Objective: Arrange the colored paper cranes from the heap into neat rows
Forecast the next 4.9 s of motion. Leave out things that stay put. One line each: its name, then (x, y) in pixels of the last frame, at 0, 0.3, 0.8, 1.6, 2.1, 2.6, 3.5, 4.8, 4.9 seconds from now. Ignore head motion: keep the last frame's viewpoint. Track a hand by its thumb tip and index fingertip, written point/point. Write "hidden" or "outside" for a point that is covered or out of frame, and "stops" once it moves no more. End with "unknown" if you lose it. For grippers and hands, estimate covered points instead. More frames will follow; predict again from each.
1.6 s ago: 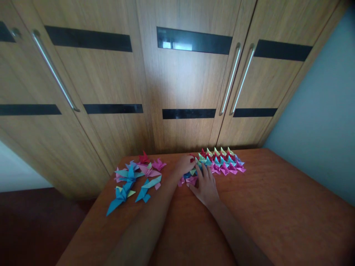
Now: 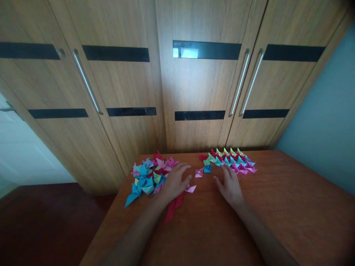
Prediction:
bunch of green, red and blue origami: (209, 163) (212, 161) (215, 161) (202, 184) (198, 191) (161, 190) (162, 195) stops
light blue paper boat: hidden hidden hidden (213, 191) (208, 203) (203, 207) (193, 214) (186, 194) (188, 186)
left hand: (190, 176)/(192, 167) (209, 160)/(205, 152) (224, 159)/(220, 155) (198, 198)/(194, 173) (196, 201)/(198, 179) (158, 205)/(160, 186) (172, 236)/(180, 221) (175, 229)/(183, 224) (176, 230)/(184, 225)
right hand: (217, 176)/(220, 164) (223, 169)/(228, 159) (221, 173)/(223, 162) (208, 178)/(209, 166) (199, 178)/(198, 172) (167, 178)/(167, 171) (188, 179)/(186, 169) (196, 193)/(193, 196) (196, 188)/(193, 191)

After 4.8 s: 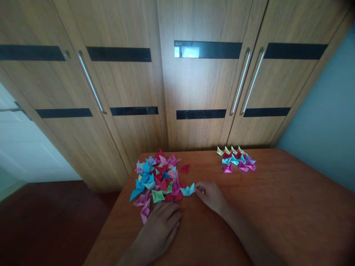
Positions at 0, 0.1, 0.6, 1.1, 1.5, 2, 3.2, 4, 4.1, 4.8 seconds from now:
light blue paper boat: (188, 190) (189, 182) (186, 175) stops
bunch of magenta, light blue and red origami: (239, 162) (239, 162) (239, 162) (239, 162) (235, 163) (232, 170) (162, 164) (167, 170) stops
left hand: (177, 222)/(185, 217) (179, 223)/(186, 218) (200, 222)/(209, 210) (230, 182)/(223, 162) (235, 175)/(227, 156) (236, 184)/(229, 164) (158, 165)/(160, 151) (159, 176)/(169, 170) (158, 175)/(169, 168) (222, 160)/(216, 145)
right hand: (197, 189)/(194, 192) (197, 184)/(195, 187) (211, 172)/(207, 169) (247, 156)/(248, 154) (240, 156)/(240, 153) (234, 167)/(231, 163) (172, 156)/(169, 152) (222, 166)/(219, 163) (228, 161)/(226, 158) (235, 146)/(239, 146)

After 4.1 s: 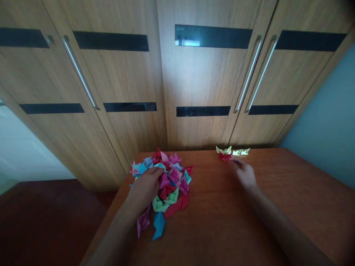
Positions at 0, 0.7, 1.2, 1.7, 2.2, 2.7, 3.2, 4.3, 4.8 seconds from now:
bunch of yellow and red origami: (231, 153) (231, 153) (228, 153) (228, 164) (207, 165) (167, 170) stops
left hand: (156, 179)/(168, 170) (226, 161)/(219, 145) (235, 164)/(224, 150) (227, 172)/(228, 164) (204, 172)/(204, 159) (154, 177)/(157, 171) (161, 202)/(163, 188) (215, 212)/(219, 214) (212, 212)/(219, 215)
right hand: (232, 162)/(229, 159) (238, 146)/(241, 145) (228, 148)/(230, 151) (232, 160)/(230, 160) (213, 160)/(208, 159) (182, 154)/(181, 150) (196, 188)/(192, 182) (196, 177)/(188, 171) (205, 181)/(200, 181)

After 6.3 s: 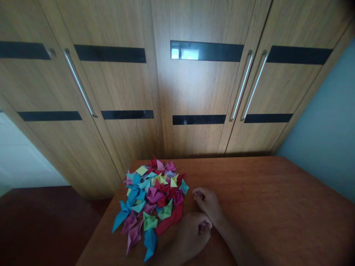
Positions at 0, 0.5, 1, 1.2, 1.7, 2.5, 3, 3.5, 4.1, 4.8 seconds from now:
left hand: (205, 229)/(212, 232) (205, 227)/(212, 232) (206, 228)/(212, 233) (206, 228)/(212, 233) (206, 229)/(212, 234) (206, 227)/(211, 233) (206, 227)/(211, 233) (206, 228)/(214, 231) (166, 199)/(171, 196) (167, 201)/(170, 205)

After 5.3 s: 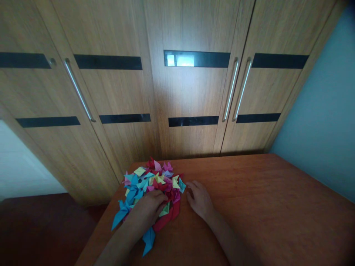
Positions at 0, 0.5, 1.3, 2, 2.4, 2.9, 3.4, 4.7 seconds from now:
red paper crane: hidden hidden hidden hidden hidden (181, 176) (179, 176) (199, 164)
left hand: (164, 203)/(170, 205) (167, 192)/(170, 192) (194, 163)/(192, 163) (192, 164)/(192, 163) (184, 165)/(185, 161) (173, 175)/(175, 175) (173, 176)/(175, 178) (197, 166)/(199, 166)
right hand: (190, 193)/(185, 185) (185, 195)/(179, 188) (195, 187)/(189, 184) (195, 187)/(189, 185) (194, 189)/(187, 185) (189, 197)/(180, 191) (191, 193)/(183, 189) (204, 174)/(201, 174)

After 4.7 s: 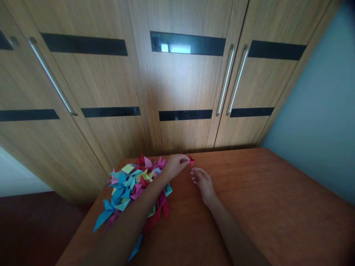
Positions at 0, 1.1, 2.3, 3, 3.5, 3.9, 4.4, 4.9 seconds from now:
left hand: (188, 163)/(191, 163) (190, 157)/(190, 157) (181, 159)/(183, 160) (185, 158)/(186, 158) (190, 158)/(189, 159) (187, 159)/(186, 156) (182, 158)/(183, 159) (182, 159)/(183, 160)
right hand: (196, 170)/(193, 171) (188, 177)/(184, 178) stops

